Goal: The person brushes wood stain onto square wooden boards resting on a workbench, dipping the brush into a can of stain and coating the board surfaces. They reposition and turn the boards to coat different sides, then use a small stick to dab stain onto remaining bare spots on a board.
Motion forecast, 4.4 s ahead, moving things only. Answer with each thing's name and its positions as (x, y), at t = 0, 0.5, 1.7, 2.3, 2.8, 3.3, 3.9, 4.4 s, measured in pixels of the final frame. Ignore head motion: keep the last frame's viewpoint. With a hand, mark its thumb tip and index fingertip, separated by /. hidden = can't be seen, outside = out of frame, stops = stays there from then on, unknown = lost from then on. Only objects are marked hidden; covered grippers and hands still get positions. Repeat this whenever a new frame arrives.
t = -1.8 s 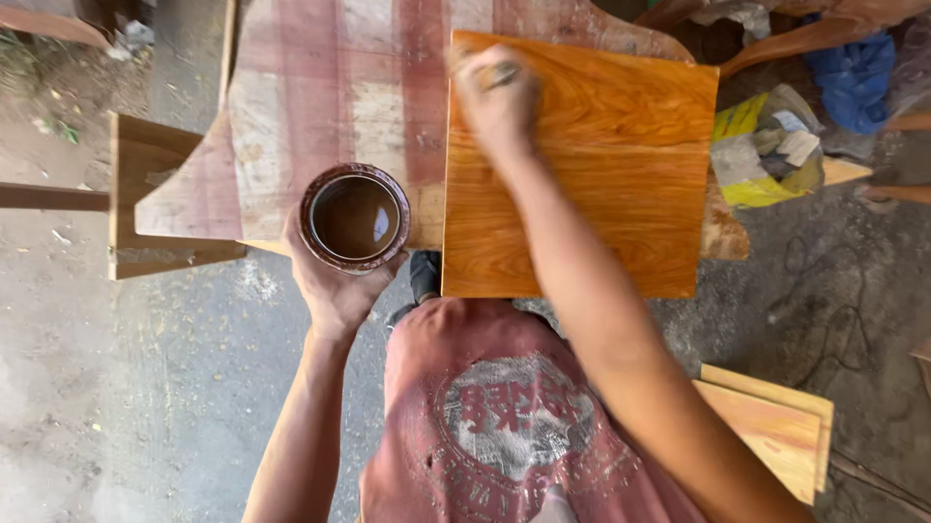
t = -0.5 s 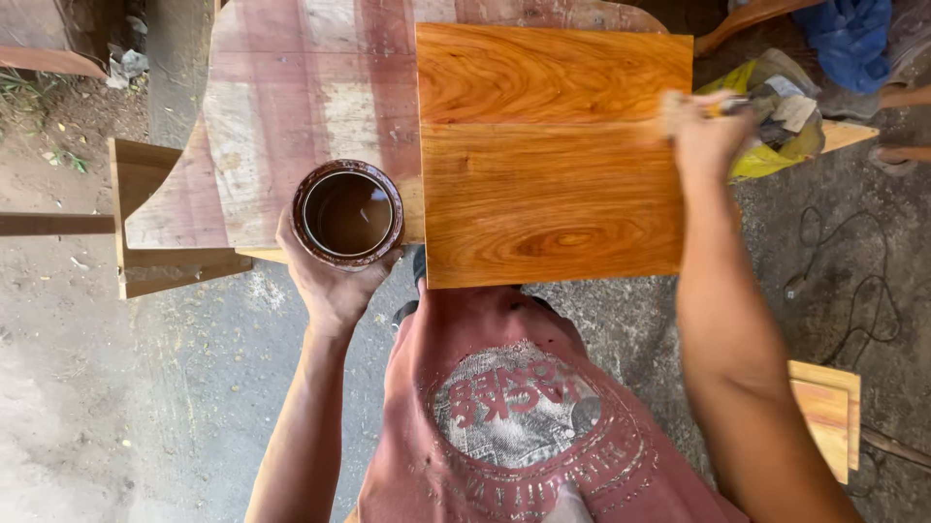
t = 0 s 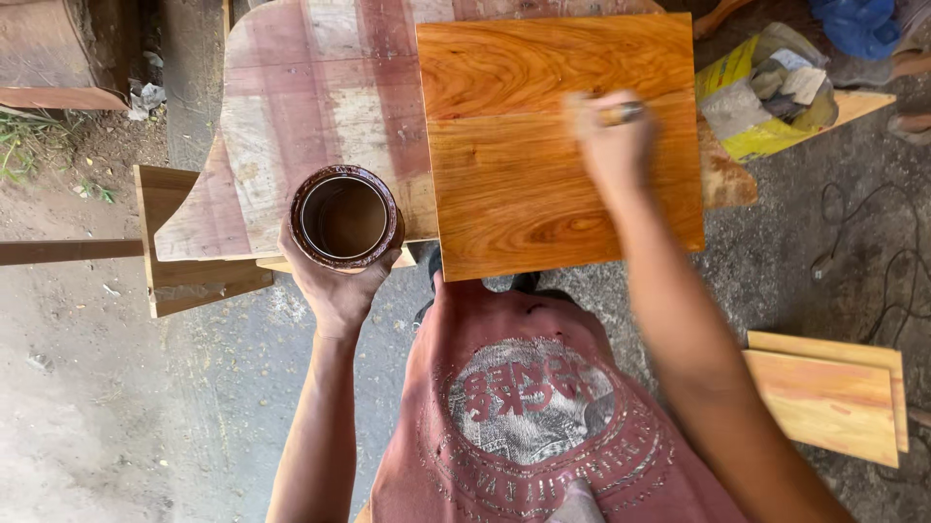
orange stain can: (345, 216) (346, 199) (644, 211) outside outside outside stops
paintbrush: (607, 112) (718, 203) (850, 319) outside outside outside outside hidden
left hand: (396, 244)/(302, 205) (392, 234)/(298, 186) (584, 226)/(516, 169) outside outside outside (765, 187)/(732, 186) (734, 237)/(706, 240)
right hand: (573, 102)/(581, 116) (670, 179)/(672, 198) (831, 310)/(840, 303) outside outside outside outside unknown

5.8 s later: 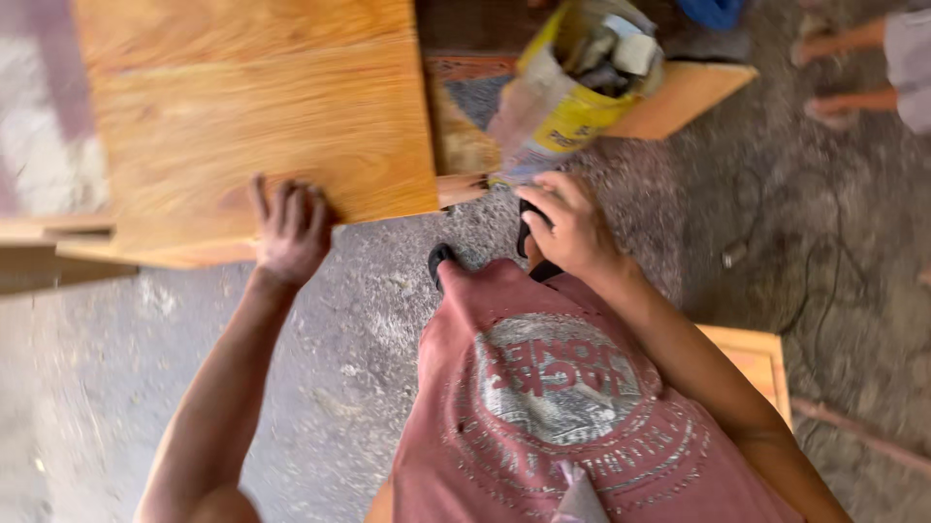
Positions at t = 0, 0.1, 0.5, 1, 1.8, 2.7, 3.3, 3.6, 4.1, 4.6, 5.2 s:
orange stained wooden board: (262, 109) (252, 107) (442, 176) (700, 296) (691, 337) (639, 230) (539, 187) (525, 188) stops
left hand: (319, 209)/(313, 187) (302, 191)/(300, 176) (395, 192)/(382, 205) (730, 344)/(750, 315) (598, 319)/(584, 273) (557, 281)/(530, 258) (565, 389)/(526, 380) (541, 399)/(500, 395) outside/(321, 505) outside outside
right hand: (530, 215)/(525, 189) (536, 221)/(534, 192) (563, 199)/(620, 136) (793, 308)/(799, 287) (718, 357)/(738, 352) (645, 229)/(650, 221) (559, 170)/(552, 160) (531, 239)/(520, 217) outside outside outside

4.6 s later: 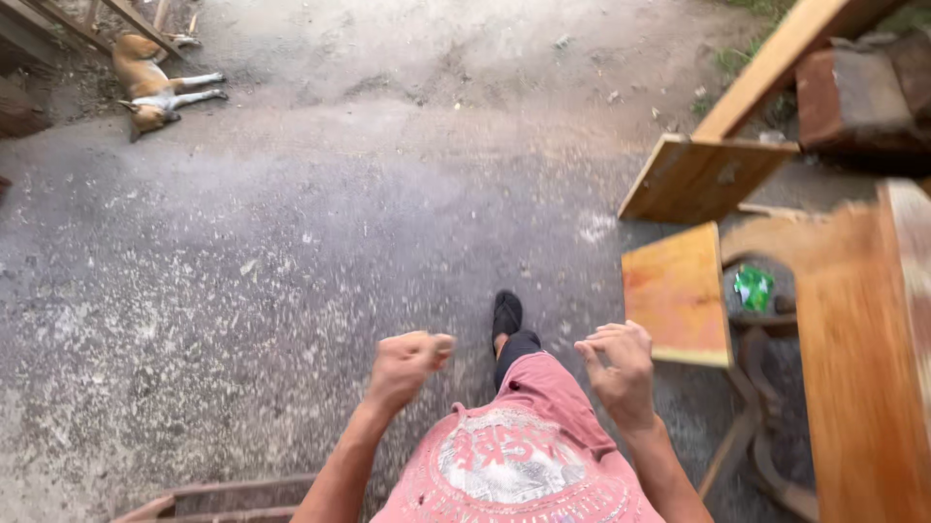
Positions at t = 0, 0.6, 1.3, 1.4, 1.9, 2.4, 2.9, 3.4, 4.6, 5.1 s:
wooden board with pale edge: hidden hidden outside outside outside outside outside outside (530, 69) (703, 224)
left hand: (441, 348)/(446, 341) (349, 147)/(337, 147) outside outside outside outside outside outside (569, 58)/(545, 75) (678, 173)/(676, 225)
right hand: (576, 343)/(586, 345) outside outside outside outside outside outside outside (436, 67)/(436, 106) (490, 212)/(511, 235)

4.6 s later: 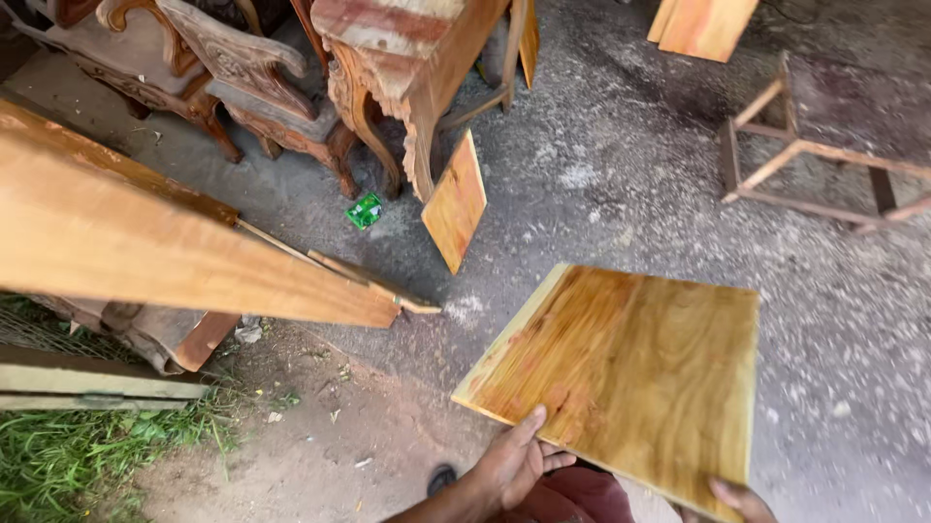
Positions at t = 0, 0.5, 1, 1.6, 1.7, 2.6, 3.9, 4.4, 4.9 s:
wooden board with pale edge: (623, 378) (641, 44) outside outside outside outside stops
left hand: (538, 411)/(564, 411) (587, 131)/(576, 124) (495, 30)/(485, 26) (427, 21)/(396, 22) (452, 24)/(413, 25) (348, 38)/(317, 53) outside unknown
right hand: (718, 471)/(698, 443) (733, 193)/(704, 183) (608, 34)/(589, 42) outside outside outside outside stops

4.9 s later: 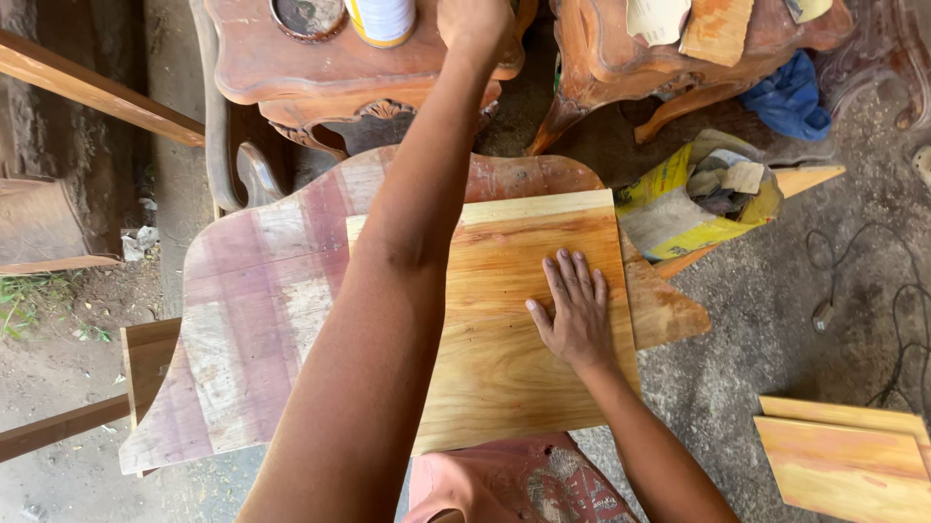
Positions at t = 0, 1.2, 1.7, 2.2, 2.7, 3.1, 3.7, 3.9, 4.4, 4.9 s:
putty knife: hidden (505, 23) outside outside (454, 326) (321, 378) (388, 378) (361, 389) (366, 399) (468, 371)
small yellow wood filler can: (381, 19) outside (355, 36) (264, 316) (293, 375) (291, 377) (305, 373) (301, 403) (317, 422) (270, 357)
round metal filler can lid: hidden outside (365, 20) (246, 322) (260, 408) (234, 427) (217, 414) stops
left hand: (502, 11)/outside (418, 26)/outside (386, 67)/outside (292, 319)/(209, 288) (325, 372)/(253, 357) (302, 382)/(233, 367) (356, 368)/(296, 337) (354, 389)/(291, 360) (367, 407)/(303, 374) (339, 373)/(270, 370)
right hand: (530, 302)/(551, 258) (527, 51)/(517, 49) unknown

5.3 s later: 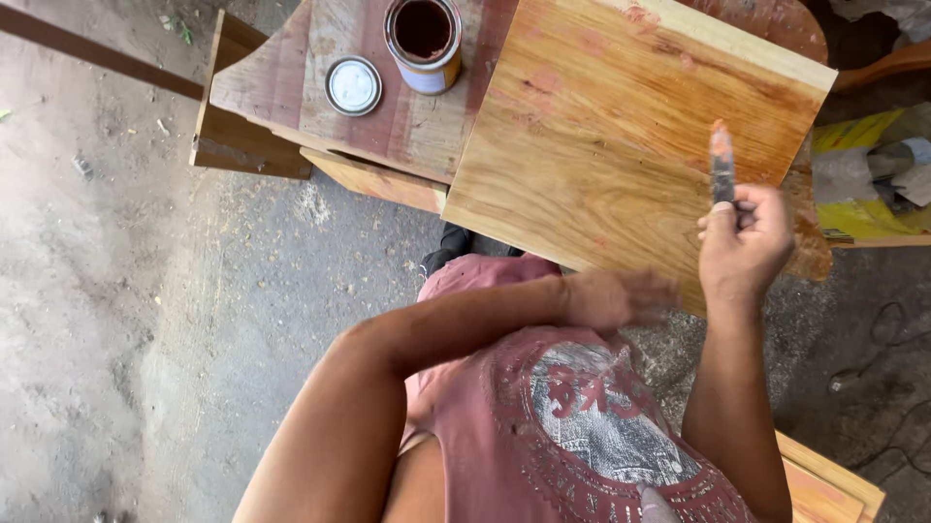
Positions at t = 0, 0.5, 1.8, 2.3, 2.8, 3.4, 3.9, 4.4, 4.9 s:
putty knife: (723, 171) (640, 211) (802, 249) (581, 147) (543, 151) (538, 165) (507, 153) (535, 161) (505, 224)
small yellow wood filler can: (425, 42) (425, 42) (425, 42) (425, 65) (426, 58) (435, 39) (451, 126) (430, 104) (423, 88)
left hand: (627, 322)/(662, 303) (417, 197)/(380, 162) (531, 204)/(539, 194) (456, 82)/(388, 49) (457, 82)/(388, 46) (481, 89)/(406, 22) (474, 165)/(447, 90) (460, 147)/(418, 70) (463, 139)/(409, 66)
right hand: (720, 203)/(727, 195) (647, 226)/(650, 215) (797, 273)/(801, 265) (583, 162)/(574, 146) (566, 170)/(555, 152) (560, 186)/(550, 165) (545, 180)/(536, 153) (560, 181)/(559, 173) (529, 244)/(514, 223)

